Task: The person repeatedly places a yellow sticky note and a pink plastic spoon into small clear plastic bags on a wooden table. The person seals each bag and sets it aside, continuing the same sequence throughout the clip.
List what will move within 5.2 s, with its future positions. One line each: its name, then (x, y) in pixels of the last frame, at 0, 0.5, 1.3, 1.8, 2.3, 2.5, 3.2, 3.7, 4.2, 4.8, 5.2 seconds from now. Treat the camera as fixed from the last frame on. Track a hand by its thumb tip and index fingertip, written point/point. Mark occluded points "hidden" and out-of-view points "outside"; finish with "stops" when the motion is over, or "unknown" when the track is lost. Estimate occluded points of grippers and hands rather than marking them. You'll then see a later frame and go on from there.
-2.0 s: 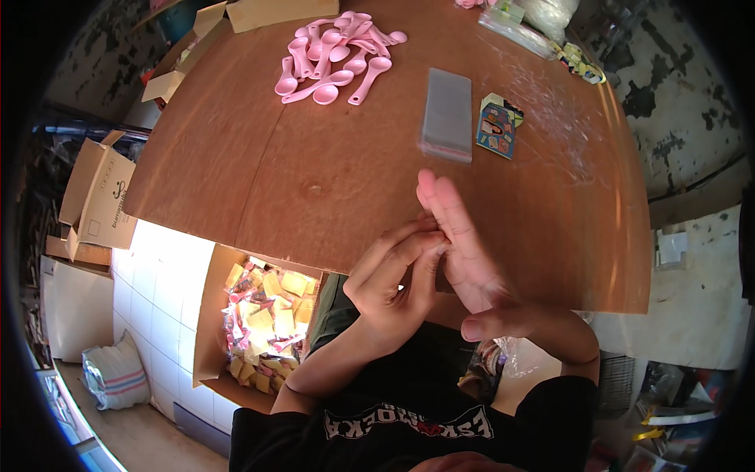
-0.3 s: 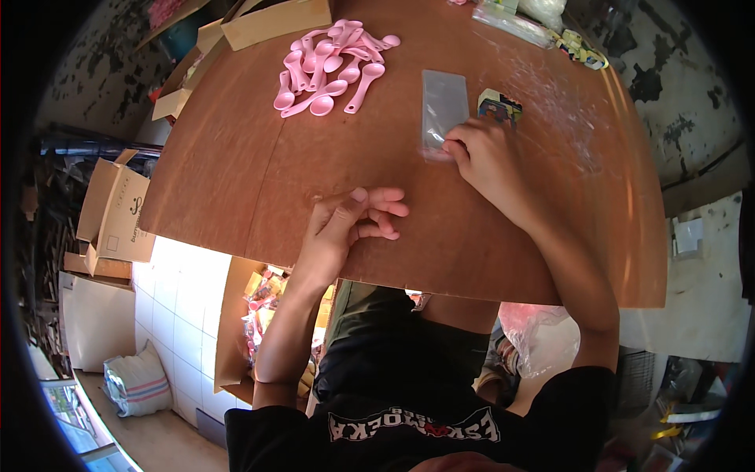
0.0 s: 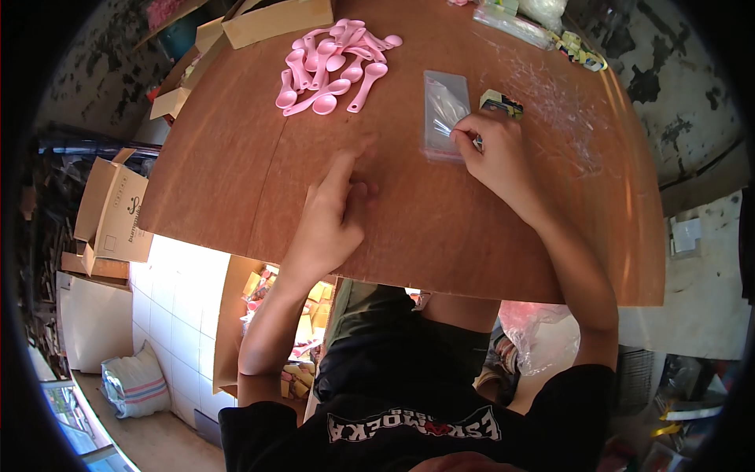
clear plastic bag: (446, 116) (433, 154) (417, 120) (443, 160) (438, 166) (440, 161) (411, 131) (401, 104) (406, 97) (385, 77) (412, 144)
yellow card with printed front: (500, 109) (500, 109) (502, 105) (483, 120) (438, 158) (432, 162) (454, 148) (458, 122) (471, 102) (451, 143) (505, 103)
left hand: (365, 189)/(384, 154) (415, 169)/(430, 154) (410, 126)/(414, 128) (444, 151)/(447, 150) (446, 156)/(447, 154) (449, 156)/(448, 152) (421, 126)/(424, 119) (400, 111)/(405, 105) (397, 107)/(398, 99) (363, 84)/(370, 74) (410, 125)/(416, 119)
right hand: (461, 134)/(463, 136) (455, 161)/(460, 164) (544, 108)/(543, 100) (531, 109)/(528, 102) (482, 148)/(483, 137) (468, 157)/(473, 148) (496, 142)/(502, 140) (493, 111)/(497, 108) (494, 78)/(500, 77) (490, 131)/(495, 130) (556, 116)/(562, 109)

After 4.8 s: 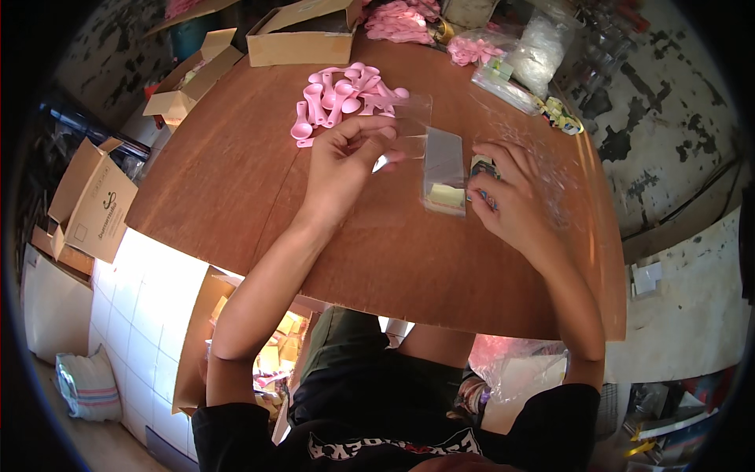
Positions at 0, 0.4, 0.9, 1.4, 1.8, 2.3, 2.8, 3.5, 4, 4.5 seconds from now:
clear plastic bag: (403, 130) (418, 192) (426, 206) (449, 190) (454, 195) (413, 236) (406, 244) (442, 223) (394, 237) (347, 251)
yellow card with printed front: (454, 196) (507, 170) (497, 221) (440, 257) (451, 257) (502, 181) (471, 212) (439, 226) (391, 249) (344, 271)
left hand: (388, 134)/(393, 125) (420, 176)/(424, 171) (429, 195)/(435, 187) (431, 195)/(431, 161) (445, 209)/(455, 190) (437, 213)/(446, 195) (443, 219)/(452, 208) (461, 209)/(467, 191) (443, 189)/(447, 173) (364, 248)/(351, 197)
right hand: (483, 188)/(488, 188) (541, 181)/(546, 175) (533, 207)/(538, 203) (479, 244)/(486, 241) (492, 243)/(496, 239) (538, 190)/(540, 187) (506, 205)/(511, 200) (476, 218)/(467, 204) (440, 219)/(433, 202) (378, 170)/(371, 171)

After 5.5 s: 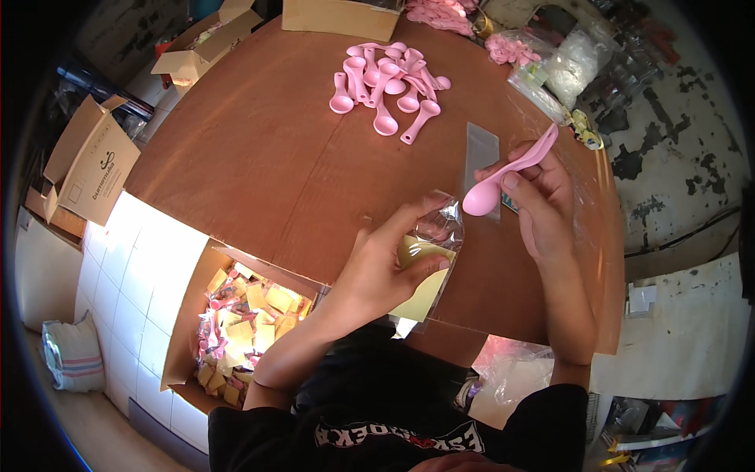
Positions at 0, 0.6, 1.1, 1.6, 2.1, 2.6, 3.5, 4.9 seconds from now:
clear plastic bag: (427, 257) (461, 271) (473, 270) (475, 263) (467, 271) (460, 278) (485, 288) (526, 252)
yellow card with printed front: (422, 282) (455, 293) (468, 289) (470, 279) (462, 286) (449, 297) hidden (518, 265)
pink plastic spoon: (510, 173) (522, 209) (524, 223) (518, 230) (524, 237) (478, 254) (482, 301) (545, 257)
left hand: (446, 263)/(442, 199) (467, 256)/(474, 215) (490, 254)/(494, 211) (490, 225)/(495, 212) (486, 227)/(490, 215) (486, 227)/(494, 211) (467, 279)/(490, 264) (511, 269)/(528, 220)
right hand: (501, 176)/(506, 150) (515, 217)/(542, 171) (517, 219)/(553, 180) (505, 231)/(549, 198) (515, 235)/(561, 207) (490, 240)/(504, 229) (525, 260)/(526, 259) (566, 233)/(567, 223)

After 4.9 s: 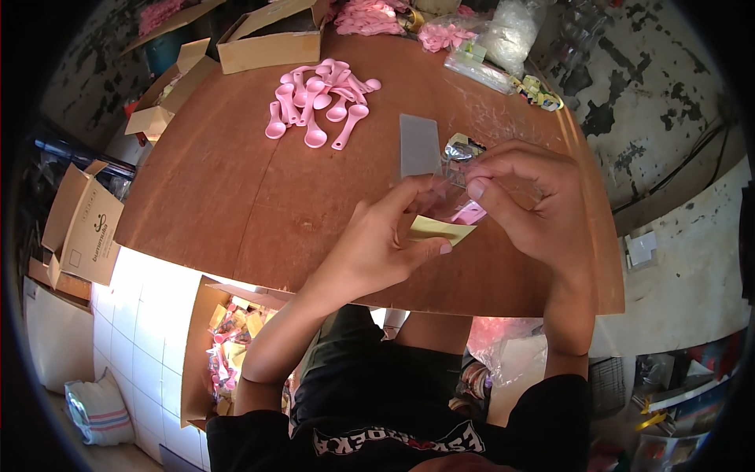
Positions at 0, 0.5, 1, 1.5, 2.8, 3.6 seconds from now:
clear plastic bag: (446, 216) (418, 221) (400, 239) (396, 244) (387, 245) (201, 338)
yellow card with printed front: (440, 231) (416, 240) (397, 252) (393, 254) (384, 256) (203, 345)
pink plastic spoon: (465, 216) (435, 209) (416, 222) (413, 224) (406, 227) (201, 319)
left hand: (443, 239)/(445, 185) (417, 220)/(412, 194) (373, 208)/(378, 195) (368, 212)/(382, 190) (367, 222)/(365, 186) (189, 333)/(174, 300)
right hand: (477, 184)/(477, 173) (451, 196)/(443, 192) (435, 216)/(426, 207) (436, 224)/(424, 220) (412, 253)/(416, 224) (423, 242)/(419, 220)

